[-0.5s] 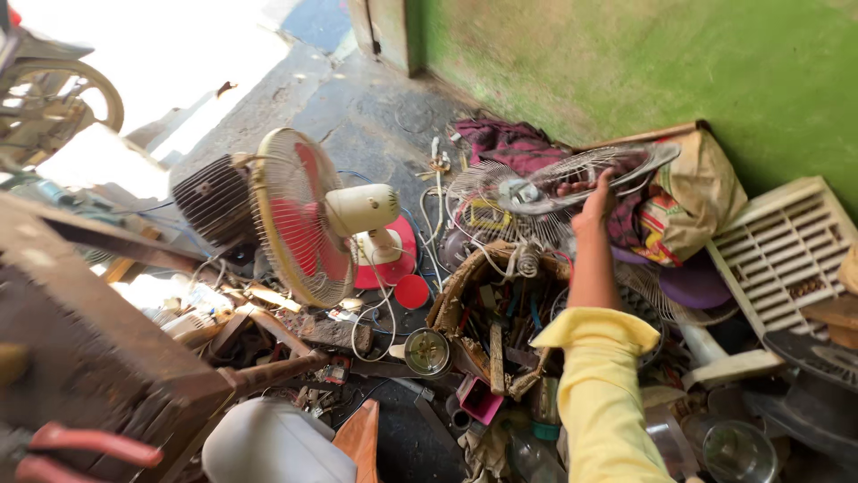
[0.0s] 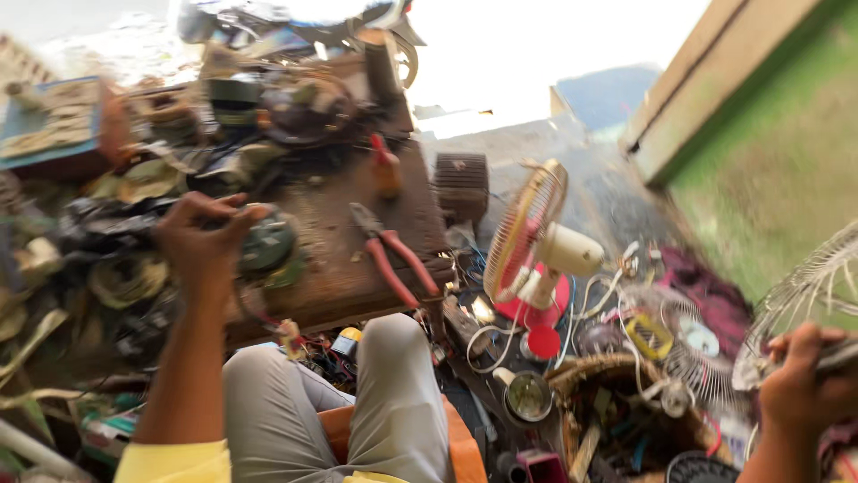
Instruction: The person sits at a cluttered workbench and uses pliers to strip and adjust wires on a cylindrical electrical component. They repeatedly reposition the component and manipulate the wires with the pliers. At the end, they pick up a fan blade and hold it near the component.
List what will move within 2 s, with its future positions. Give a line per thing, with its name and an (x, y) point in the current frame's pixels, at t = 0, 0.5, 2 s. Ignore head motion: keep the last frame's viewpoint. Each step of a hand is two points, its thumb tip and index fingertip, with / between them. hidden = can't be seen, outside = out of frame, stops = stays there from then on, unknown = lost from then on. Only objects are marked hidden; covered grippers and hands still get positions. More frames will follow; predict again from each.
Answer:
wire fan grille with gray frame: (814, 311) (748, 246) (469, 259)
cylindrical electric fan motor: (264, 244) (385, 224) (199, 324)
left hand: (255, 211)/(232, 217) (411, 257)/(365, 204) (137, 363)/(174, 292)
right hand: (804, 346)/(786, 357) (657, 357)/(672, 359) (520, 351)/(514, 326)

